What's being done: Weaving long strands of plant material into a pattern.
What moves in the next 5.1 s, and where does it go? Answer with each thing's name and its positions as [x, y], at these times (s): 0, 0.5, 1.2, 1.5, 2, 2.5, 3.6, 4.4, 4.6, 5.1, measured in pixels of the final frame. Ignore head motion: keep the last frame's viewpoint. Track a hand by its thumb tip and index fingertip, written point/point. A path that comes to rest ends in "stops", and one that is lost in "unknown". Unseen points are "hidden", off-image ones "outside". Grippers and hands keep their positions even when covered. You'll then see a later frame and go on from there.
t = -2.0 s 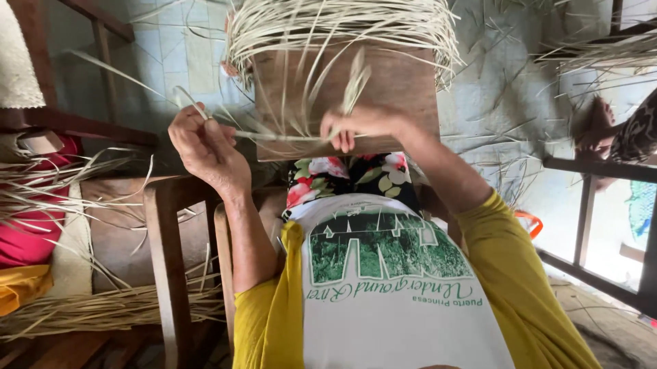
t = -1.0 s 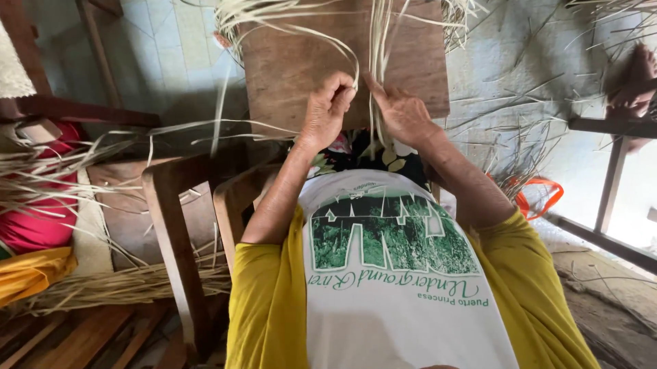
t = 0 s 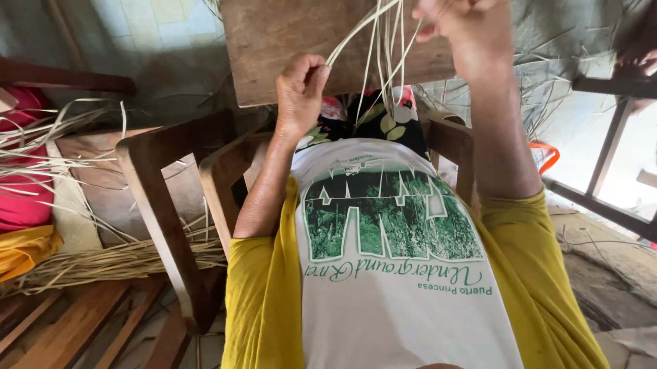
pale interwoven plant strands: [344, 43] [341, 40] [332, 41] [305, 37] [297, 34] [310, 44] [350, 60] [326, 42] [327, 45] [331, 48]
single pale plant strand: hidden [373, 46] [339, 50] [330, 29] [325, 2] outside outside hidden hidden hidden
left hand: [325, 69]/[325, 75] [328, 62]/[328, 65] [320, 67]/[320, 64] [290, 59]/[290, 54] [282, 66]/[281, 66] [297, 76]/[297, 78] [314, 78]/[328, 77] [320, 67]/[324, 62] [324, 71]/[327, 60] [326, 73]/[325, 69]
right hand: [415, 11]/outside [369, 114]/[370, 119] [347, 94]/[349, 88] [348, 74]/[350, 68] [342, 46]/[343, 47] [342, 12]/[342, 14] [345, 14]/[346, 15] [334, 65]/[315, 43] [338, 68]/[310, 40] [330, 64]/[312, 49]

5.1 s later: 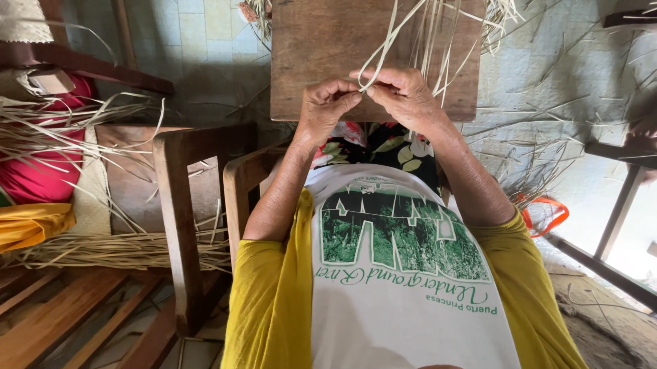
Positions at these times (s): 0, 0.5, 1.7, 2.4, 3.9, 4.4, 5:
pale interwoven plant strands: [370, 76] [370, 76] [370, 79] [376, 88] [353, 78] [344, 81] [326, 85]
small bunch of pale plant strands: [434, 46] [434, 46] [434, 46] [434, 46] [434, 46] [412, 36] [400, 40]
left hand: [361, 97]/[361, 93] [365, 96]/[364, 89] [369, 89]/[365, 88] [376, 95]/[374, 87] [351, 84]/[344, 90] [342, 88]/[335, 89] [327, 88]/[322, 92]
right hand: [367, 89]/[352, 74] [369, 98]/[353, 70] [333, 132]/[329, 133] [379, 92]/[378, 92] [447, 135]/[457, 138] [392, 54]/[392, 28] [419, 172]/[421, 171]

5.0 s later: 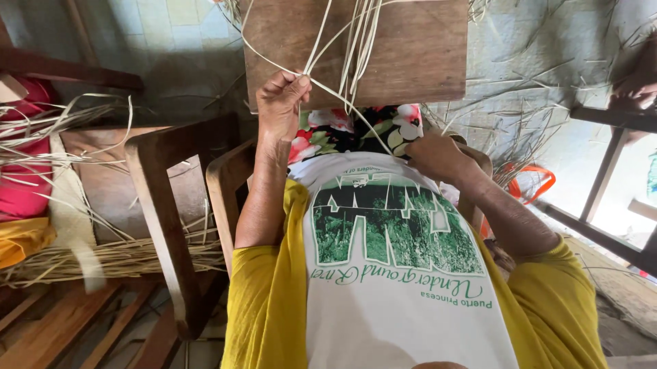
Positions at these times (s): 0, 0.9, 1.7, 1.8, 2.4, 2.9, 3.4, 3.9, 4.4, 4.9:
pale interwoven plant strands: [306, 74] [314, 84] [321, 97] [320, 96] [317, 92] [316, 97] [328, 91] [337, 94] [328, 85] [343, 81]
single pale plant strand: hidden hidden hidden hidden [374, 41] [360, 40] [368, 31] [385, 2] [389, 44] [368, 22]
left hand: [308, 77]/[303, 81] [313, 88]/[309, 93] [322, 103]/[317, 97] [321, 102]/[317, 97] [318, 99]/[314, 94] [316, 104]/[315, 99] [326, 94]/[324, 96] [337, 99]/[336, 96] [330, 84]/[327, 93] [347, 85]/[341, 86]
right hand: [410, 157]/[412, 156] [364, 89]/[360, 69] [367, 99]/[364, 86] [368, 108]/[366, 92] [373, 106]/[376, 95] [360, 84]/[366, 85] [376, 65]/[380, 63] [376, 26]/[372, 27] [341, 95]/[342, 92] [348, 88]/[344, 72]

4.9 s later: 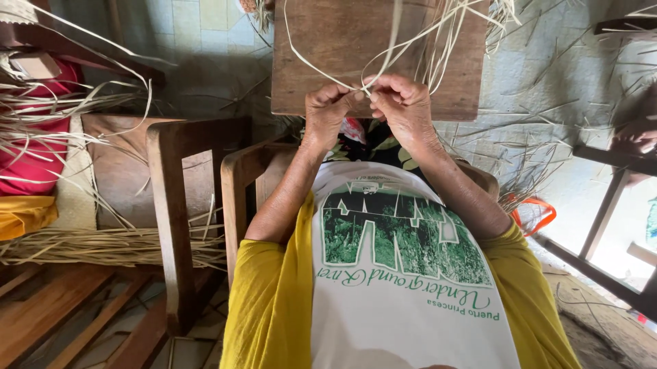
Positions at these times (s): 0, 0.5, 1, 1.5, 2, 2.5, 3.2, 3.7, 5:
pale interwoven plant strands: [364, 88] [366, 89] [368, 94] [369, 94] [370, 89] [370, 88] [359, 92] [344, 102] [329, 112]
left hand: [368, 92]/[362, 92] [363, 95]/[363, 92] [365, 99]/[366, 97] [369, 99]/[366, 99] [370, 94]/[364, 100] [362, 86]/[367, 86] [361, 97]/[357, 93] [344, 108]/[342, 96] [332, 119]/[332, 113]
right hand: [369, 95]/[367, 79] [370, 97]/[386, 66] [372, 97]/[395, 61] [385, 83]/[390, 70] [400, 66]/[400, 66] [331, 128]/[331, 121] [437, 72]/[449, 83] [422, 91]/[423, 102] [406, 154]/[412, 145]

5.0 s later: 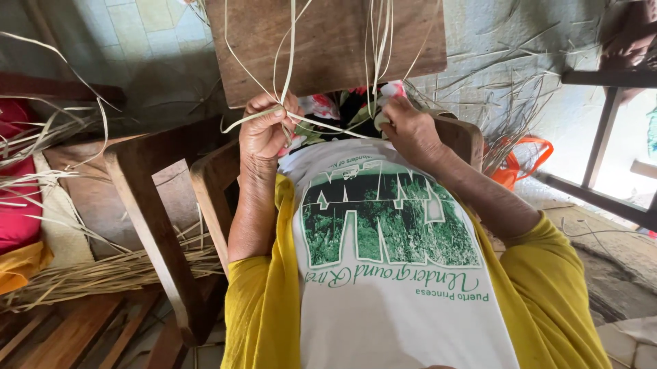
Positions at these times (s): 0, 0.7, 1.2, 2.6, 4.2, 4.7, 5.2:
pale interwoven plant strands: [281, 107] [282, 106] [285, 104] [294, 102] [278, 81] [280, 82] [324, 85]
single pale plant strand: hidden hidden hidden [338, 29] [351, 124] [340, 65] [330, 8]
left hand: [286, 114]/[284, 107] [286, 114]/[286, 108] [290, 113]/[290, 106] [297, 110]/[299, 107] [282, 84]/[282, 80] [285, 86]/[283, 84] [327, 94]/[323, 84]
right hand: [380, 128]/[383, 117] [378, 119]/[384, 99] [366, 125]/[369, 108] [367, 91]/[369, 91] [402, 159]/[401, 160] unknown

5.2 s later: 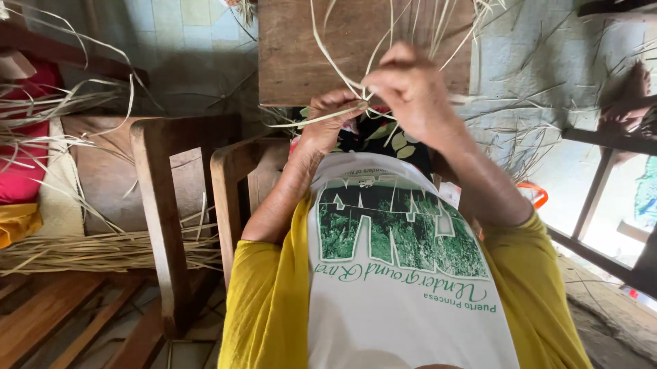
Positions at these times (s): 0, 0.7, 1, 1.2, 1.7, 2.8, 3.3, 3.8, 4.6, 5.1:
pale interwoven plant strands: [364, 99] [359, 92] [357, 93] [357, 93] [354, 90] [355, 89] [363, 85] [351, 90] [347, 88] [344, 89]
single pale plant strand: hidden hidden hidden hidden hidden hidden hidden hidden [463, 67] [499, 57]
left hand: [366, 108]/[363, 98] [364, 100]/[360, 95] [364, 98]/[360, 96] [362, 96]/[359, 97] [356, 96]/[354, 99] [358, 89]/[351, 102] [343, 93]/[355, 88] [353, 95]/[352, 95] [349, 93]/[346, 96] [346, 95]/[348, 94]
right hand: [371, 83]/[369, 82] [372, 96]/[359, 90] [372, 94]/[357, 89] [368, 94]/[355, 89] [370, 117]/[370, 86] [385, 58]/[379, 67] [263, 122]/[238, 116] [400, 119]/[394, 115] [405, 141]/[404, 141] [446, 88]/[449, 89]

